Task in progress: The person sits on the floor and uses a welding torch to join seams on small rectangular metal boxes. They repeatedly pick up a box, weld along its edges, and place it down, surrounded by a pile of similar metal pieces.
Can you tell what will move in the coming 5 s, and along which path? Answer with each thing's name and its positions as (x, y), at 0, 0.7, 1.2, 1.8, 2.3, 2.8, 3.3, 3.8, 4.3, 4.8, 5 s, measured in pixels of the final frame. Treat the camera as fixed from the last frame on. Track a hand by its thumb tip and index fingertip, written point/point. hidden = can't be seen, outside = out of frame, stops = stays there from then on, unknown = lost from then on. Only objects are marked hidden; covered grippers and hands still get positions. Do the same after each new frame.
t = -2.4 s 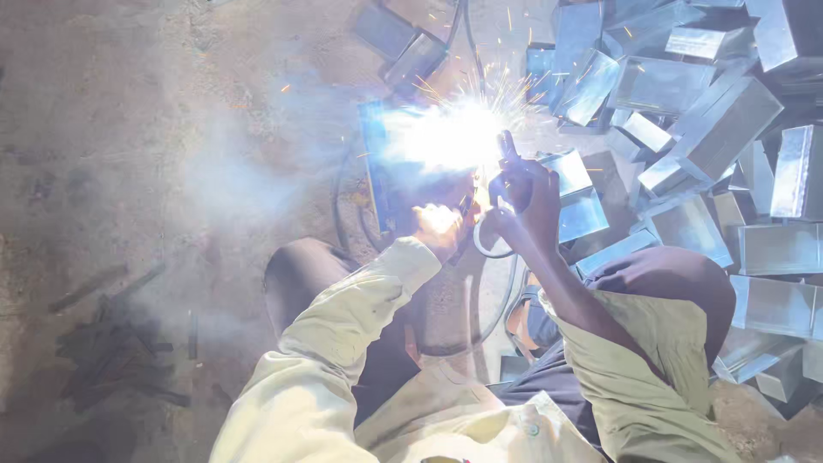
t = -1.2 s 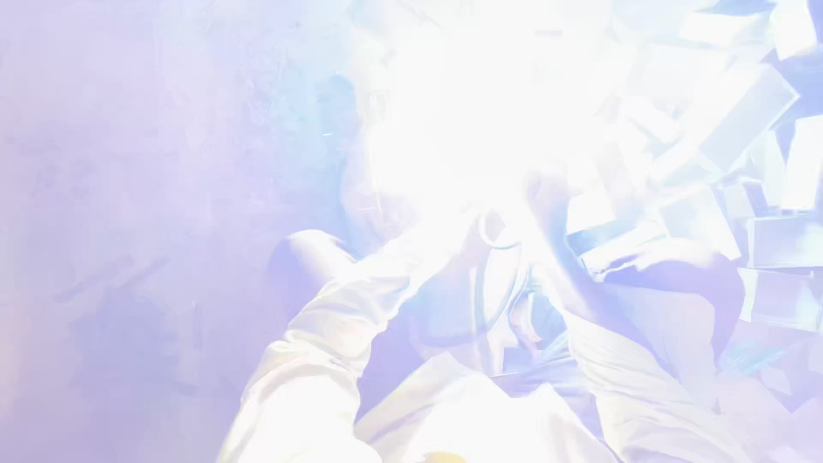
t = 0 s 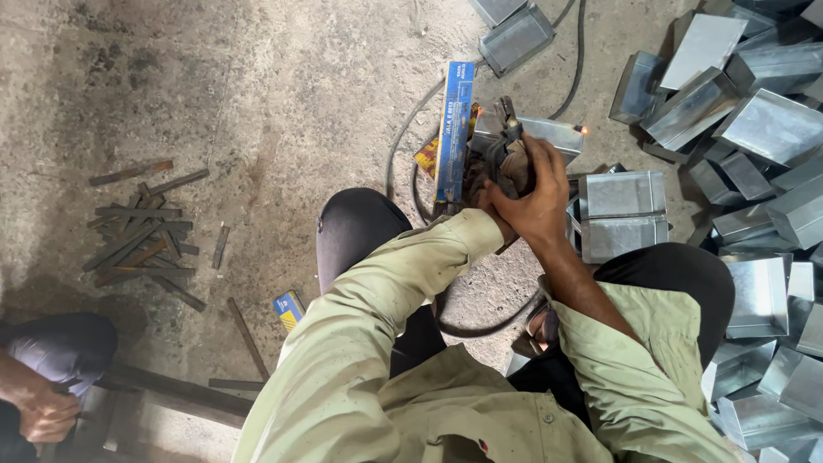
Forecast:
welding electrode holder with cable: (511, 148) (515, 153) (590, 162) (678, 173) (655, 167) (634, 152) (604, 146) (618, 141) (607, 143) stops
small rectangular metal box: (530, 136) hidden hidden (524, 125) (515, 116) (515, 105) stops
left hand: (494, 182)/(524, 176) (495, 182)/(523, 177) (527, 233)/(536, 221) (512, 139)/(525, 111) (518, 132)/(512, 74) (508, 107)/(513, 101) (514, 138)/(523, 105) (510, 120)/(520, 106) (508, 121)/(517, 103) (504, 130)/(511, 116) (508, 134)/(519, 116)
right hand: (490, 185)/(526, 135) (491, 186)/(525, 138) (506, 183)/(544, 140) (691, 168)/(667, 161) (655, 169)/(668, 150) (591, 171)/(654, 148) (562, 179)/(620, 133) (570, 169)/(638, 137) (560, 172)/(628, 139) stops

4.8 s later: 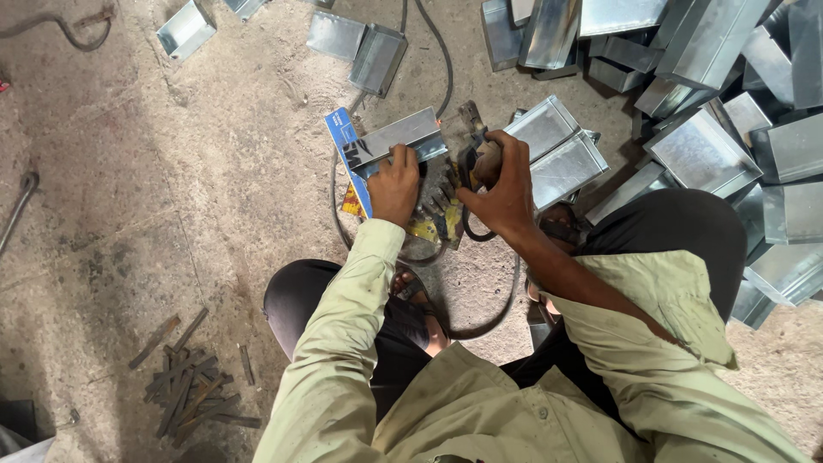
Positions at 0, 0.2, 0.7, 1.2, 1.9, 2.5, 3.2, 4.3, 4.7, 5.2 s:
welding electrode holder with cable: (480, 145) (480, 147) (493, 151) (485, 143) (488, 143) (492, 132) (414, 168) (393, 182) (392, 176) (490, 106)
small rectangular metal box: (400, 143) (398, 143) (399, 141) (397, 144) (397, 145) (393, 144) (431, 138) (427, 137) (426, 132) (428, 147)
left hand: (402, 167)/(399, 153) (407, 168)/(405, 150) (404, 166)/(401, 150) (404, 171)/(400, 148) (401, 166)/(397, 143) (402, 170)/(396, 149) (467, 176)/(458, 159) (470, 180)/(466, 169) (472, 183)/(470, 175) (434, 144)/(429, 137)
right hand: (460, 188)/(489, 133) (460, 188)/(489, 133) (478, 169)/(506, 134) (468, 181)/(499, 129) (472, 172)/(493, 128) (471, 175)/(504, 120) (415, 209)/(427, 147) (402, 218)/(396, 163) (399, 213)/(400, 163) (471, 155)/(512, 98)

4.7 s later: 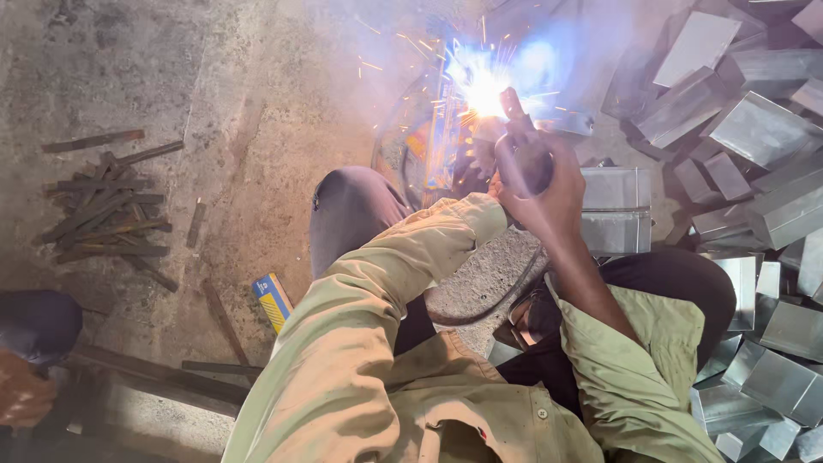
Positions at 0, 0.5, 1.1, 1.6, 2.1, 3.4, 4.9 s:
welding electrode holder with cable: (521, 141) (656, 138) (721, 154) (733, 154) (822, 182) (722, 165) (601, 153)
small rectangular metal box: (538, 121) (534, 135) (524, 109) (509, 120) hidden hidden hidden
small rectangular metal box: (615, 233) (615, 233) (615, 233) (615, 233) (615, 233) (557, 105) (573, 98)
left hand: (547, 193)/(547, 184) (542, 137)/(543, 128) (516, 106)/(516, 107) (511, 150)/(514, 150) unknown
right hand: (501, 179)/(539, 135) (601, 169)/(679, 144) (678, 174)/(751, 161) (685, 183)/(758, 171) (798, 197)/outside (715, 169)/(737, 159) (567, 175)/(624, 140)

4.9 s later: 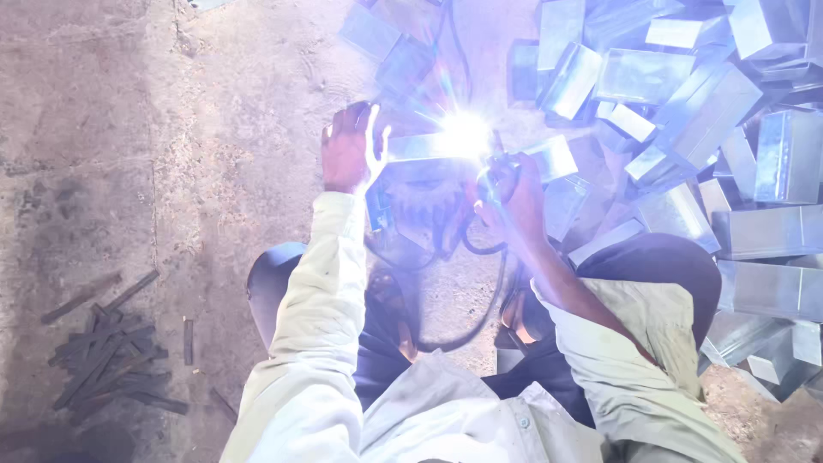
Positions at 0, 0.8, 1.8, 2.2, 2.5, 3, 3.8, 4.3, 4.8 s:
welding electrode holder with cable: (499, 174) (508, 154) (418, 178) (420, 187) (418, 183) (560, 158) (532, 171) (506, 159) (494, 160)
small rectangular metal box: (435, 152) (422, 170) (422, 170) (422, 170) (422, 170) (419, 181) (429, 173) (421, 143) (418, 144)
left hand: (385, 132)/(374, 106) (323, 102)/(307, 84) (294, 101)/(311, 86) (304, 101)/(318, 86) (302, 103)/(312, 86) (434, 175)/(425, 134) (400, 158)/(404, 151) (417, 157)/(419, 152) (422, 170)/(424, 154)
right hand: (478, 202)/(513, 157) (478, 188)/(523, 142) (413, 216)/(422, 160) (413, 217)/(419, 172) (416, 214)/(431, 162) (586, 147)/(563, 137) (532, 173)/(547, 148) (481, 191)/(519, 143) (475, 192)/(506, 146)

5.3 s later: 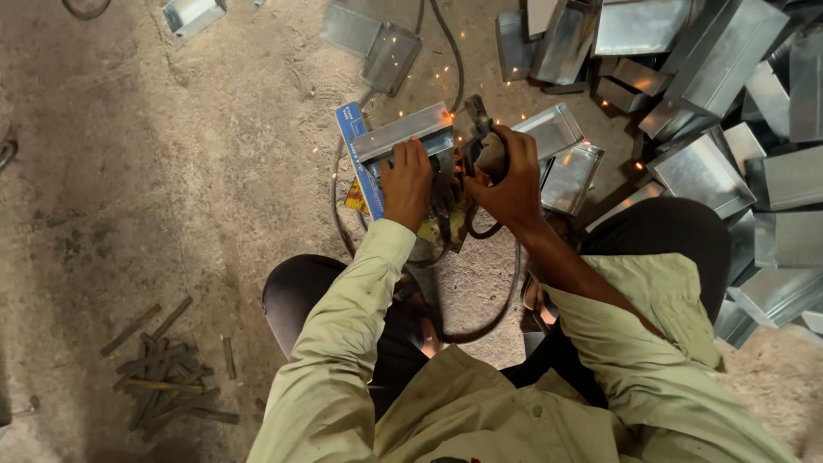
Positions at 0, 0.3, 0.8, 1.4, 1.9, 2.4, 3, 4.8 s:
welding electrode holder with cable: (480, 141) (483, 143) (483, 142) (513, 127) (378, 180) (369, 186) (370, 185) (711, 145)
left hand: (418, 167)/(411, 137) (421, 172)/(414, 140) (419, 169)/(414, 142) (440, 171)/(418, 145) (448, 182)/(427, 155) (447, 181)/(431, 155) (446, 181)/(435, 157) outside
right hand: (471, 176)/(496, 125) (469, 178)/(493, 126) (470, 178)/(481, 129) (487, 145)/(525, 103) (390, 218)/(380, 163) (377, 219)/(368, 170) (384, 225)/(372, 172) (782, 137)/(726, 112)

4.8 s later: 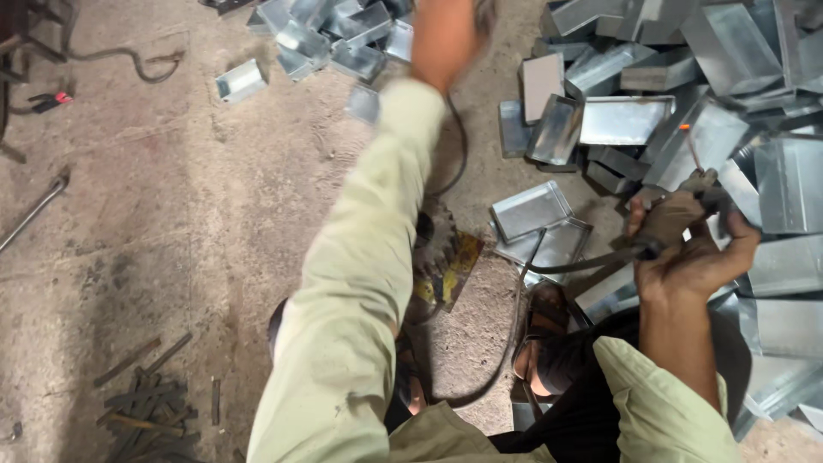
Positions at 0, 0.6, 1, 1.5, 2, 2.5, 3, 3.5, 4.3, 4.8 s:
welding electrode holder with cable: (675, 219) (655, 194) (637, 200) (547, 221) (497, 221) (471, 225) (465, 226) (471, 221) (474, 222) (477, 212)
small rectangular metal box: (530, 211) (531, 200) (544, 207) (435, 225) (429, 219) (411, 216) (410, 217) (411, 217) (416, 212) (415, 210)
left hand: (486, 28)/outside (532, 250)/(529, 242) (525, 217)/(527, 196) (391, 222)/(403, 206) (406, 223)/(399, 203) (419, 248)/(416, 226) (420, 253)/(410, 230) (410, 243)/(406, 228) (413, 232)/(407, 222) (435, 248)/(423, 246)
right hand: (732, 214)/(686, 192) (699, 185)/(655, 178) (677, 185)/(648, 182) (554, 212)/(546, 210) (475, 238)/(514, 209) (451, 249)/(481, 211) (448, 248)/(475, 210) (450, 246)/(479, 210) (453, 245)/(469, 216) (452, 239)/(488, 200)

